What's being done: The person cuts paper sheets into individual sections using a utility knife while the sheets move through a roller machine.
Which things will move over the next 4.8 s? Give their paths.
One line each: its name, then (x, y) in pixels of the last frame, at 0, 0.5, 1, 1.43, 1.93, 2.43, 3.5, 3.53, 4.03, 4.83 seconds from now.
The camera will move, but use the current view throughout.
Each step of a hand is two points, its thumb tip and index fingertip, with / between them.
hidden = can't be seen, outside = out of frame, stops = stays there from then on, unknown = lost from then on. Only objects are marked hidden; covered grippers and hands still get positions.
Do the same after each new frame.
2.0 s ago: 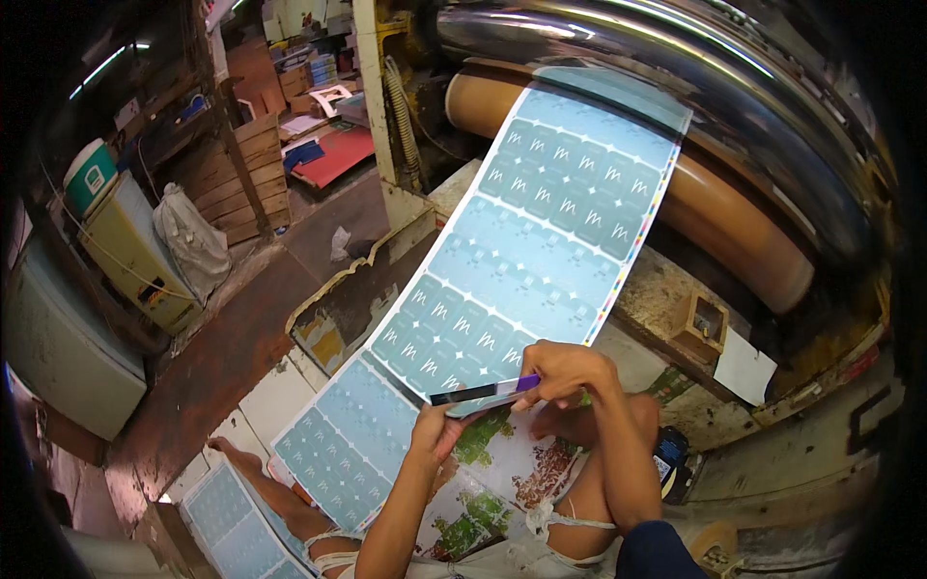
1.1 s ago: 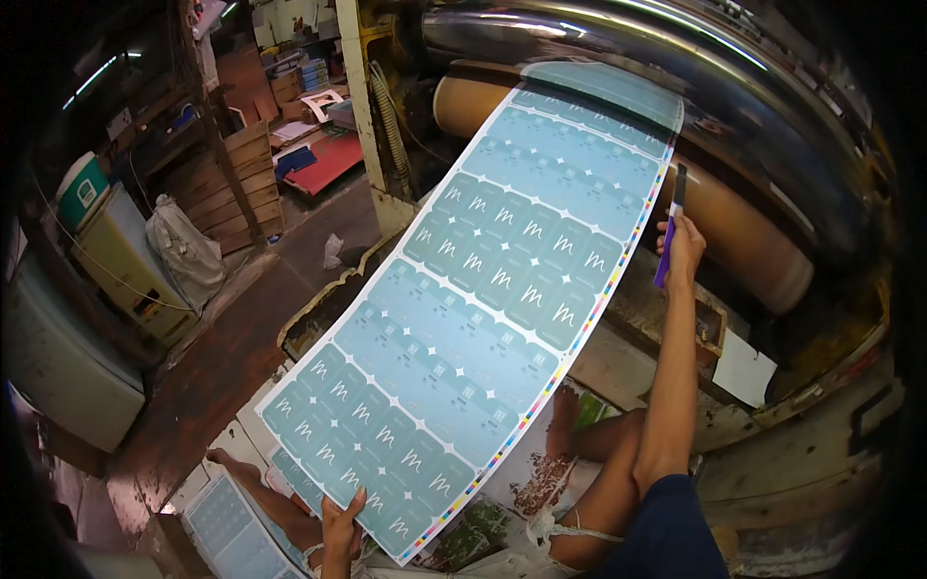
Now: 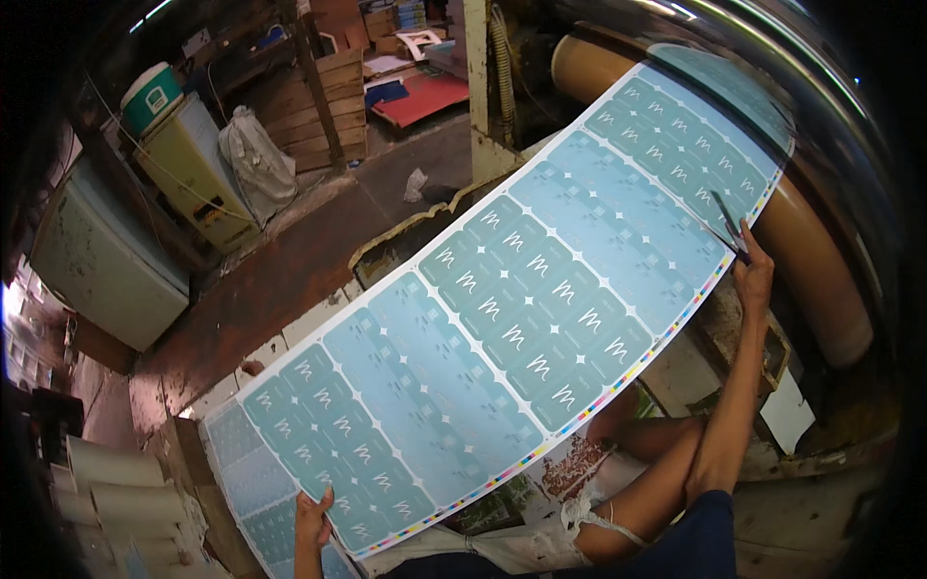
purple-handled utility knife: (731, 229) (677, 213) (584, 269) (546, 325) hidden hidden (769, 364) (757, 383) (731, 401) (768, 362)
teal and blue printed sheet: (485, 340) (397, 373) (370, 357) (370, 358) (371, 358) (371, 358) hidden hidden hidden hidden
teal and blue printed sheet: (688, 145) (642, 140) (588, 174) (570, 201) (566, 224) (571, 222) (554, 214) (552, 215) (527, 237) (474, 281)
left hand: (331, 492)/(325, 478) (273, 473)/(270, 464) (271, 424)/(268, 416) (377, 414)/(356, 382) (495, 325)/(491, 308) (488, 347)/(482, 331) (393, 374)/(385, 364) (389, 374)/(381, 365) (367, 385)/(358, 374) (338, 422)/(322, 408)
right hand: (746, 263)/(737, 220) (691, 243)/(689, 236) (588, 298)/(604, 303) (568, 356)/(599, 356) (704, 302)/(684, 290) unknown

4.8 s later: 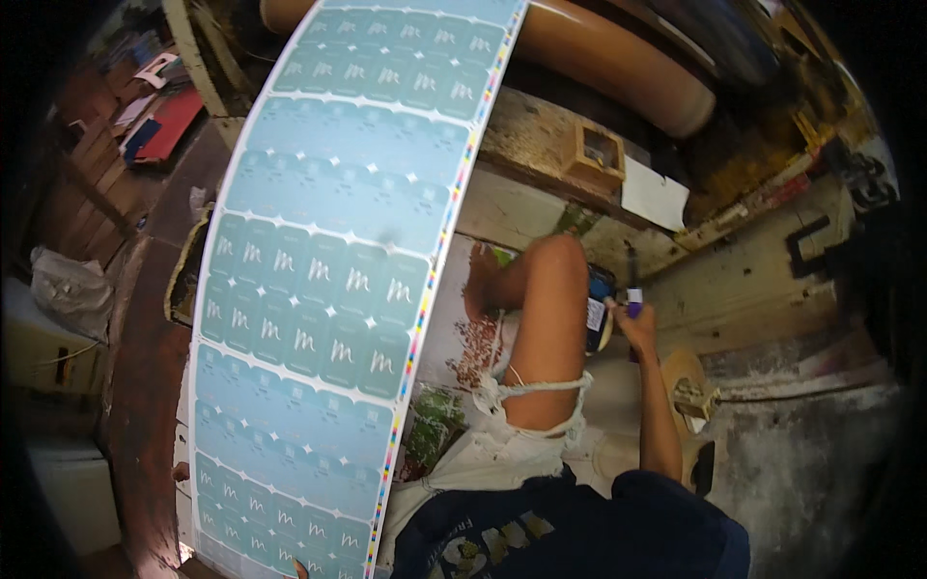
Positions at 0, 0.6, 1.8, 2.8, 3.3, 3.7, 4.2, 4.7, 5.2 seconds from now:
purple-handled utility knife: (634, 287) (472, 195) outside (600, 509) (592, 561) (629, 521) (519, 457) (506, 381) (349, 495)
teal and blue printed sheet: (301, 369) (282, 425) (267, 495) hidden hidden hidden hidden hidden (297, 515)
teal and blue printed sheet: (398, 51) (398, 51) outside (292, 526) (291, 559) (285, 551) (293, 537) (281, 516) (284, 536)
teal and blue printed sheet: hidden hidden hidden hidden (371, 128) (371, 128) (371, 128) (357, 119) (345, 258)
left hand: (303, 564)/(286, 554) (291, 569)/(281, 569) outside outside outside outside outside outside outside
right hand: (608, 307)/(622, 301) (475, 196)/(465, 187) outside (575, 528)/(606, 503) (553, 572)/(576, 560) (628, 518)/(625, 509) (521, 466)/(509, 437) (529, 351)/(517, 340) (384, 505)/(365, 492)

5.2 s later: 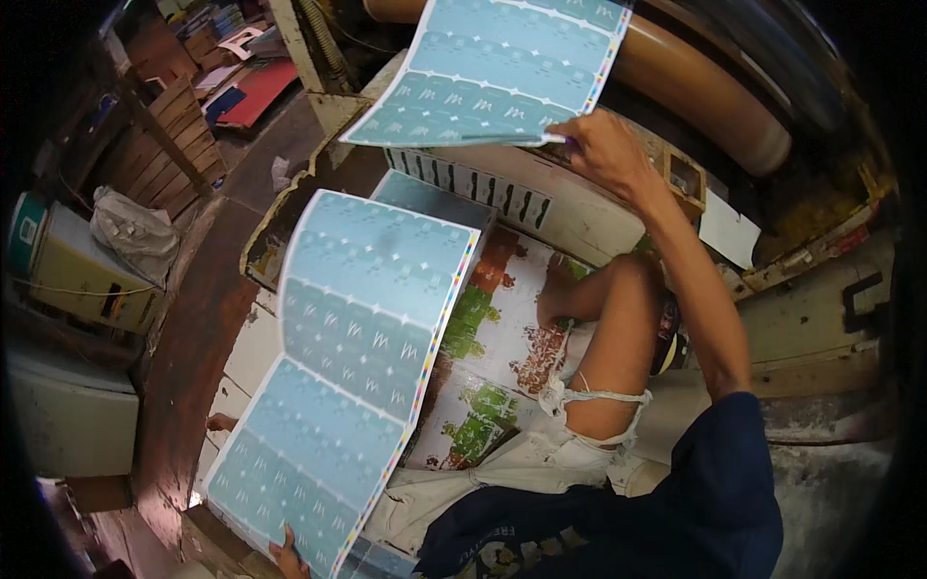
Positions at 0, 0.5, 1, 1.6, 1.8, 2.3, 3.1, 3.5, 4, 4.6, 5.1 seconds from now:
purple-handled utility knife: (529, 139) (531, 231) (537, 324) (710, 284) (710, 289) (708, 306) (733, 278) (745, 268) (746, 286) (646, 243) (584, 211)
teal and blue printed sheet: (345, 384) (372, 329) (326, 374) (326, 374) hidden hidden hidden hidden hidden hidden hidden
teal and blue printed sheet: (500, 72) (469, 109) (460, 144) (426, 163) (421, 165) (415, 191) (405, 250) (392, 275) (373, 326) (312, 451) (377, 437)
teal and blue printed sheet: hidden hidden hidden hidden hidden hidden outside outside outside outside (525, 47)
left hand: (289, 528)/(276, 522) (314, 428)/(305, 425) (385, 237)/(391, 224) (341, 343)/(320, 327) (331, 371)/(314, 353) (313, 418)/(299, 402) (318, 465)/(306, 449) (323, 474)/(317, 469) (316, 489)/(315, 480) (270, 541)/(264, 533) outside
right hand: (573, 149)/(551, 134) (590, 224)/(551, 194) (589, 303)/(552, 274) (684, 280)/(693, 307) (680, 293)/(688, 311) (682, 298)/(685, 320) (701, 284)/(720, 294) (718, 261)/(730, 268) (714, 279)/(729, 271) (652, 242)/(637, 241) (610, 208)/(608, 161)

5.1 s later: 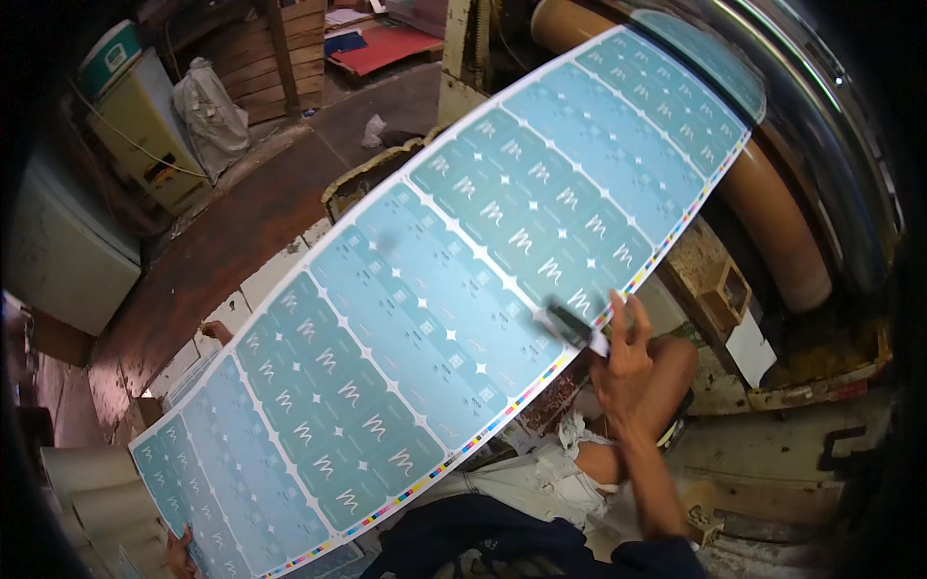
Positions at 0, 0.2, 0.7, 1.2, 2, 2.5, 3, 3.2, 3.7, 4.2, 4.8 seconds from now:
purple-handled utility knife: (587, 333) (581, 295) (594, 227) (424, 369) (685, 211) (700, 217) (639, 194) (642, 184) (607, 174) (603, 184) (485, 310)
teal and blue printed sheet: (333, 427) (337, 414) (388, 321) (324, 348) (324, 348) (324, 348) (324, 348) (324, 348) hidden hidden hidden
teal and blue printed sheet: (594, 166) (608, 159) (639, 142) (580, 196) (471, 258) (433, 288) (367, 321) (365, 328) (406, 291) (423, 285) (438, 278)
teal and blue printed sheet: hidden hidden hidden hidden (648, 100) (648, 100) (625, 114) (651, 116) (641, 118) (635, 137) (565, 178)
left hand: (188, 526)/(182, 519) (202, 533)/(195, 527) (284, 408)/(275, 403) (316, 345)/(324, 342) (292, 421)/(285, 402) (271, 444)/(268, 426) (222, 455)/(216, 456) (232, 445)/(223, 439) (294, 375)/(286, 366) (360, 415)/(300, 369) (464, 298)/(471, 301)
right hand: (613, 339)/(628, 299) (611, 302)/(596, 274) (604, 235)/(593, 222) (466, 364)/(460, 356) (692, 202)/(682, 204) (699, 209)/(715, 190) (661, 227)/(649, 201) (669, 216)/(658, 194) (636, 203)/(618, 189) (624, 208)/(616, 201) (527, 326)/(546, 320)

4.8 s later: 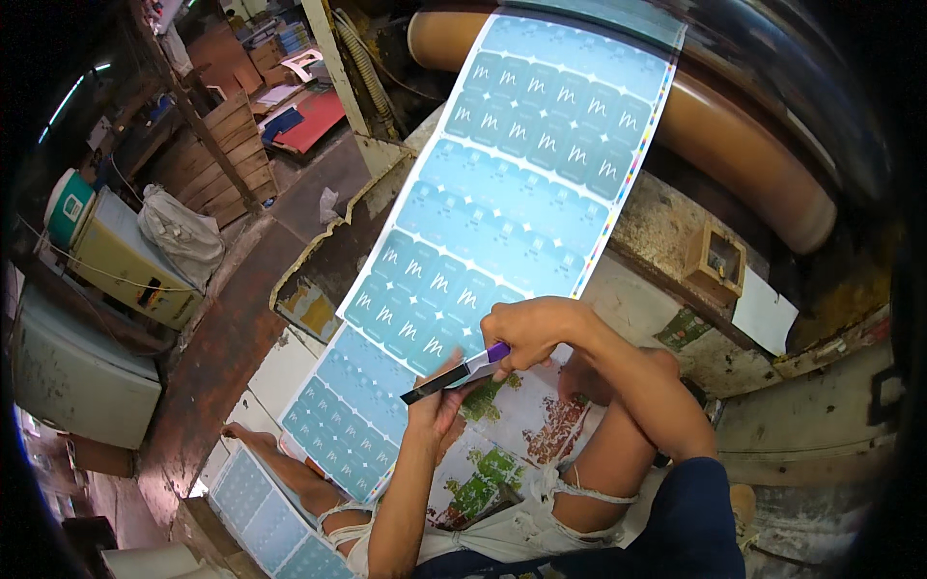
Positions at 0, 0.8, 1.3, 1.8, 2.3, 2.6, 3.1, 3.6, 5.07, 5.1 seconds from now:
purple-handled utility knife: (458, 375) (669, 138) (663, 128) (644, 136) (627, 147) (594, 141) (586, 179) (566, 170) (468, 434) (468, 393)
teal and blue printed sheet: (500, 210) (489, 250) (460, 260) (445, 309) (401, 353) (395, 370) (410, 347) (310, 479) stops
teal and blue printed sheet: hidden hidden (585, 46) (585, 46) (578, 74) (571, 63) (583, 57) (594, 37) (454, 269) (457, 264)
left hand: (446, 357)/(457, 354) (430, 444)/(414, 427) (384, 469)/(378, 457) (367, 499)/(355, 488) (327, 514)/(317, 524) (319, 494)/(307, 487) (345, 459)/(335, 455) unknown
right hand: (502, 378)/(520, 364) (660, 148)/(657, 151) (662, 117)/(656, 113) (660, 145)/(666, 106) (656, 168)/(639, 146) (640, 164)/(616, 150) (627, 195)/(608, 185) (593, 192)/(598, 191) (478, 440)/(470, 437) (484, 411)/(472, 409)

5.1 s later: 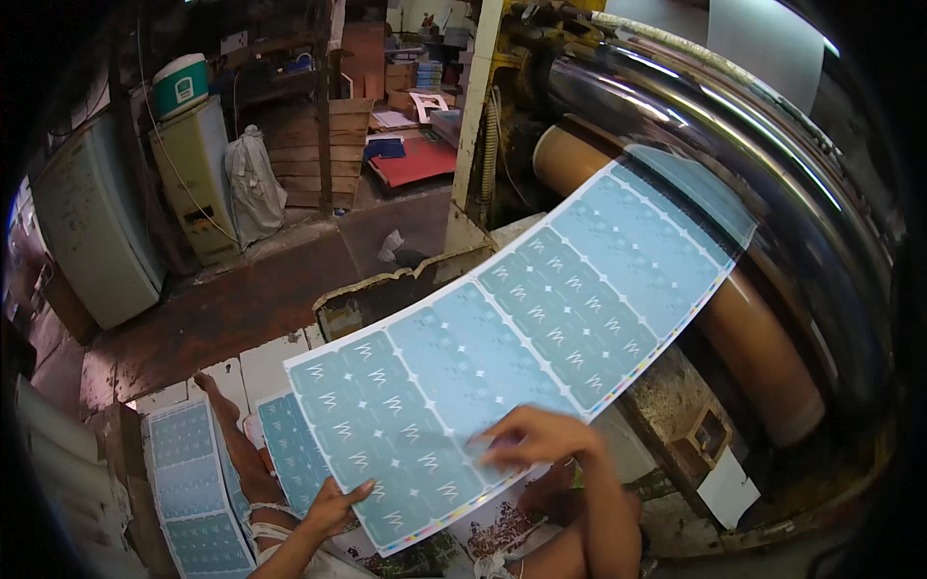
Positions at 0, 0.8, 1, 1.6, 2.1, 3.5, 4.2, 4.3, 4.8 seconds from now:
purple-handled utility knife: (481, 441) (661, 359) (681, 358) (642, 333) (618, 331) (500, 407) (748, 325) (770, 375) (744, 460)
teal and blue printed sheet: (514, 345) (462, 396) (440, 409) (409, 402) (387, 422) (384, 408) (384, 408) hidden hidden
teal and blue printed sheet: hidden (639, 247) (639, 247) (637, 254) (622, 272) (598, 301) (576, 311) stops
left hand: (372, 484)/(372, 472) (309, 499)/(311, 487) (294, 498)/(295, 488) (249, 474)/(252, 469) (266, 476)/(266, 470) (492, 378)/(489, 372) (454, 404)/(435, 388) (451, 409)/(431, 393) (436, 426)/(413, 410)
right hand: (489, 459)/(476, 456) (665, 345)/(656, 358) (667, 358)/(679, 343) (652, 356)/(648, 331) (629, 363)/(626, 356) (526, 428)/(548, 421) (735, 332)/(725, 343) (748, 377)/(745, 393) (719, 456)/(725, 469)

